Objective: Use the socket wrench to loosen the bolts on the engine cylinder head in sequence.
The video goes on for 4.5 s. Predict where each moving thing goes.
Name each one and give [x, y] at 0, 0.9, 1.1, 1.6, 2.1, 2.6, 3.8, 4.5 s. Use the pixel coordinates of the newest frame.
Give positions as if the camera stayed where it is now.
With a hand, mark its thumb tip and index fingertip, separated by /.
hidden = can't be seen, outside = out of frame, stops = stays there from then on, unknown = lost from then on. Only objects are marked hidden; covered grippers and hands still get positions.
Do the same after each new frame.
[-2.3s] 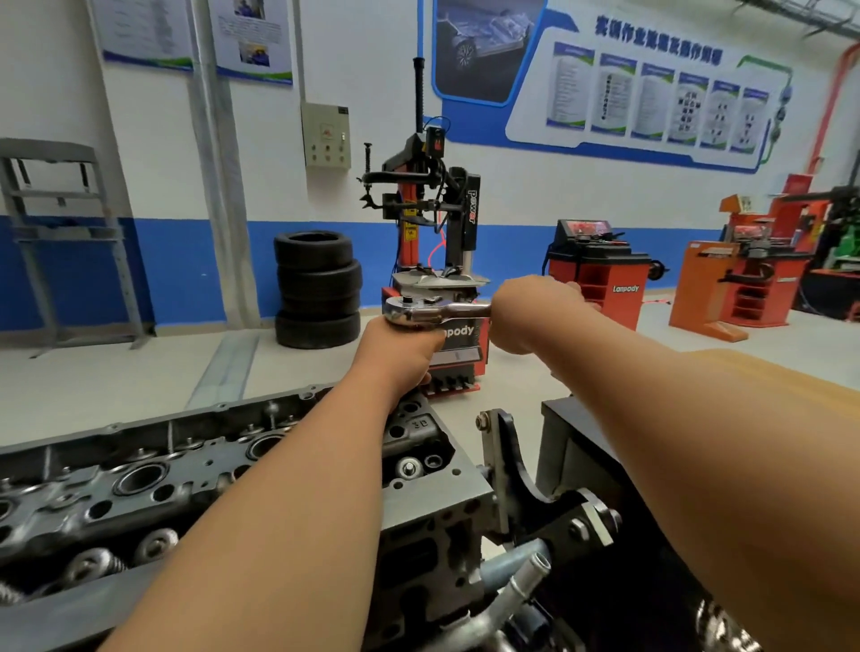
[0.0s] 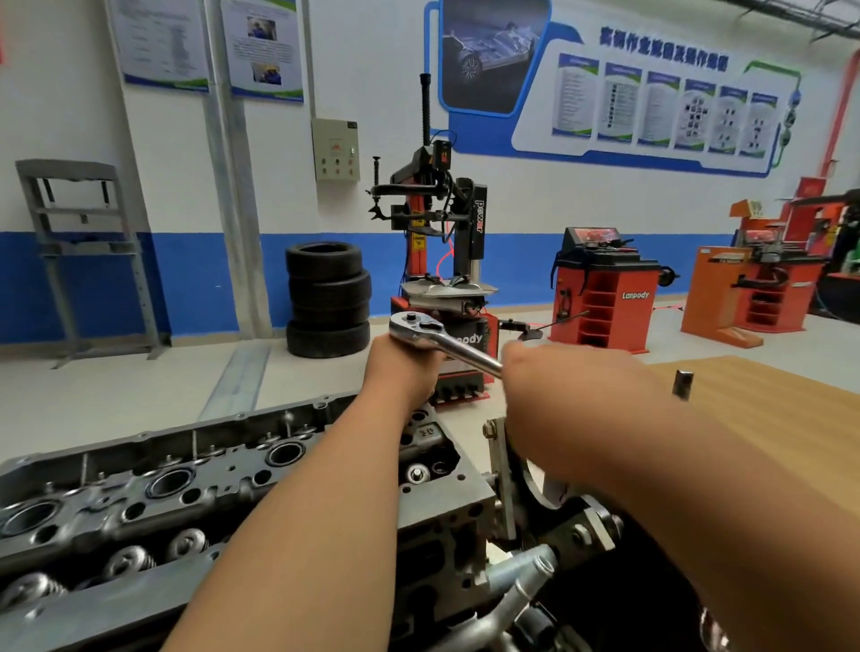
chrome ratchet socket wrench with red handle: [481, 360] [497, 332] [482, 354] [474, 328] [446, 316] [452, 346] [455, 329] [469, 330]
right hand: [527, 402]/[503, 376] [535, 364]/[541, 340] [508, 419]/[517, 360] [490, 340]/[502, 347] [464, 321]/[471, 326] [497, 384]/[478, 357] [499, 352]/[494, 351] [498, 333]/[489, 336]

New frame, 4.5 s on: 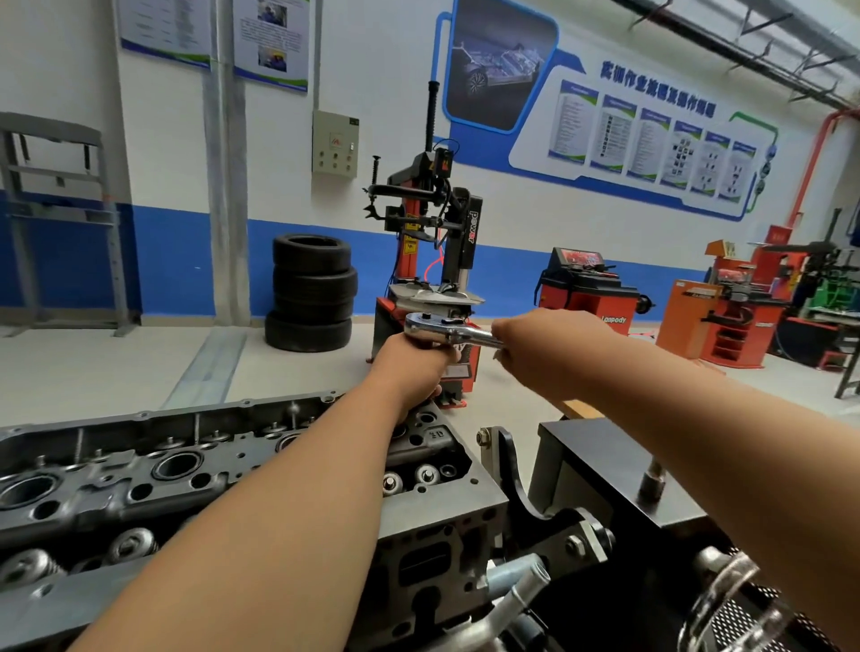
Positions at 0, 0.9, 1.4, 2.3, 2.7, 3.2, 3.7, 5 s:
chrome ratchet socket wrench with red handle: [481, 337] [449, 346] [452, 326] [434, 337] [447, 318] [485, 333] [466, 353] [450, 350]
left hand: [457, 352]/[461, 345] [430, 337]/[435, 332] [446, 358]/[459, 358] [422, 342]/[422, 340] [447, 349]/[452, 348] [448, 346]/[457, 343] [434, 343]/[427, 345] [418, 351]/[426, 356]
right hand: [510, 343]/[501, 345] [452, 396]/[462, 334] [463, 336]/[450, 319] [438, 378]/[443, 330] [455, 328]/[454, 339] [507, 353]/[508, 340] [507, 396]/[509, 395] [489, 407]/[482, 384]

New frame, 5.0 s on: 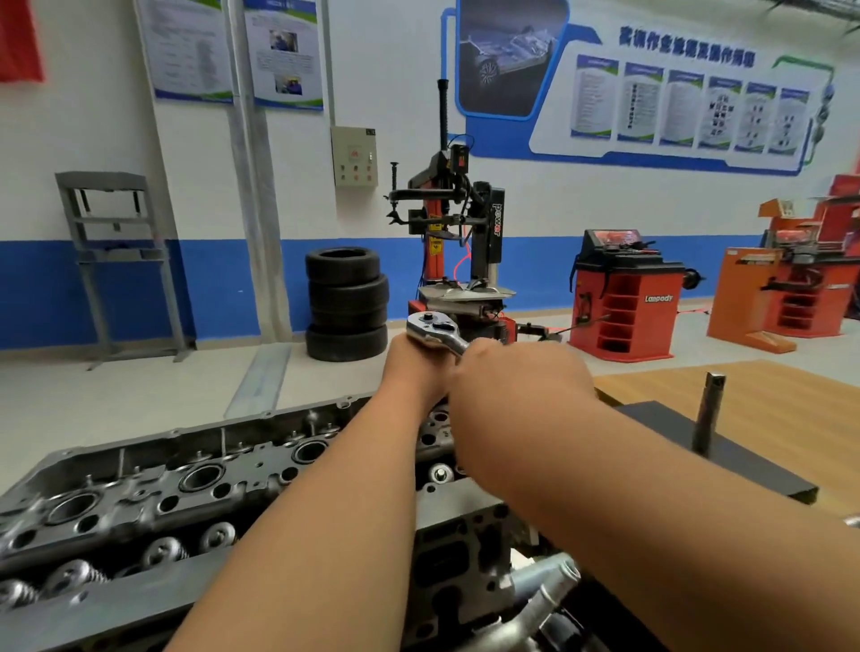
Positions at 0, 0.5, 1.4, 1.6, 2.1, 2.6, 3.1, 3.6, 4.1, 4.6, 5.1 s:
chrome ratchet socket wrench with red handle: [458, 345] [472, 314] [466, 337] [467, 318] [495, 340] [531, 340] [477, 313] [492, 364] [529, 333] [481, 311] [513, 375]
left hand: [428, 350]/[438, 354] [454, 344]/[468, 341] [436, 346]/[449, 346] [458, 343]/[460, 348] [442, 334]/[446, 336] [458, 342]/[455, 348] [453, 345]/[460, 348] [443, 340]/[447, 337] [463, 341]/[472, 344] [456, 344]/[464, 342] unknown
right hand: [498, 400]/[492, 378] [489, 320]/[495, 325] [502, 370]/[510, 371] [485, 332]/[496, 338] [526, 382]/[529, 348] [596, 368]/[568, 351] [508, 324]/[501, 315] [500, 425]/[518, 362] [582, 353]/[571, 324] [501, 333]/[502, 296] [497, 438]/[542, 348]

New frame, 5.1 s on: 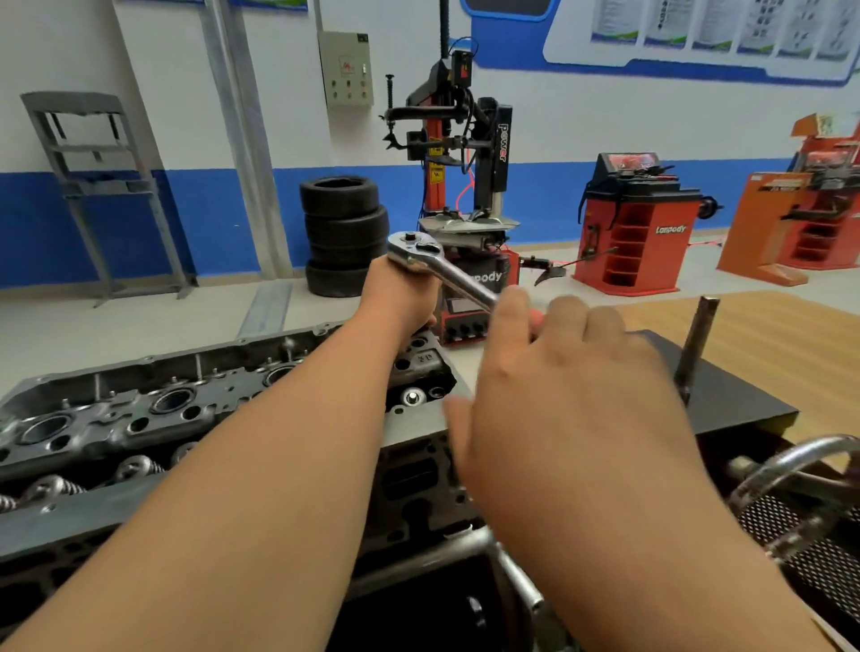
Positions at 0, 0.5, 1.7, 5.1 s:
chrome ratchet socket wrench with red handle: [481, 293] [520, 248] [462, 277] [456, 238]
right hand: [462, 359]/[515, 264] [583, 287]/[564, 225] [514, 322]/[509, 302] [485, 255]/[478, 227]

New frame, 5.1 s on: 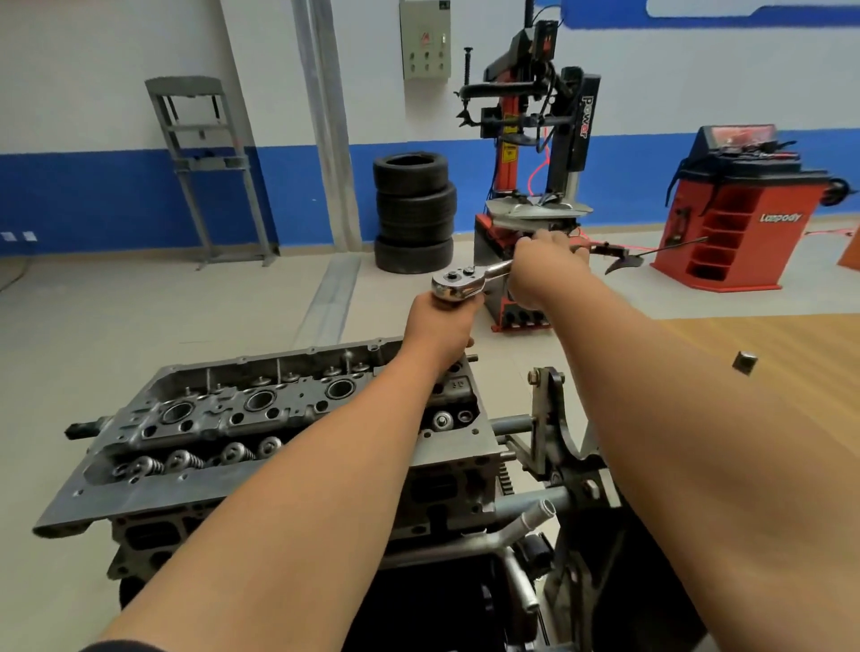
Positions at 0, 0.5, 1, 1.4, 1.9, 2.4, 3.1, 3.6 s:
chrome ratchet socket wrench with red handle: [499, 269] [493, 315] [514, 310] [485, 266] [526, 302] [502, 341] [505, 267] [516, 323]
left hand: [480, 291]/[478, 301] [464, 306]/[466, 310] [464, 304]/[475, 311] [475, 297]/[476, 307] [473, 307]/[490, 294] [461, 315]/[479, 315] [466, 313]/[481, 314] [467, 310]/[477, 314]
right hand: [527, 283]/[524, 253] [493, 367]/[519, 313] [548, 339]/[543, 292] [506, 284]/[508, 241] [555, 334]/[554, 305] [521, 389]/[506, 327] [537, 286]/[538, 251] [485, 377]/[534, 319]

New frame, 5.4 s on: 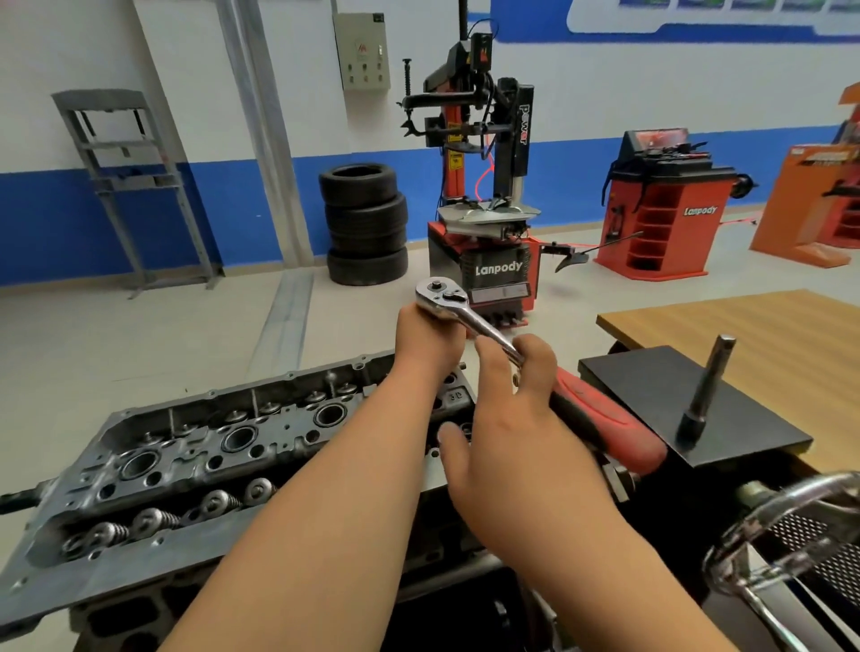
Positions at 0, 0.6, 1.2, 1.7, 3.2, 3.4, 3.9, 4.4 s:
chrome ratchet socket wrench with red handle: [503, 341] [453, 271] [512, 298] [469, 320] [517, 316] [504, 278] [468, 268] [517, 327]
left hand: [447, 311]/[461, 311] [452, 324]/[472, 320] [449, 322]/[470, 324] [448, 318]/[465, 323] [460, 305]/[465, 302] [469, 295]/[472, 308] [470, 300]/[466, 315] [448, 308]/[461, 315]
right hand: [443, 422]/[477, 335] [452, 283]/[454, 260] [544, 317]/[542, 295] [485, 402]/[463, 334] [547, 324]/[542, 320] [525, 288]/[514, 261] [475, 285]/[468, 249] [537, 367]/[533, 329]

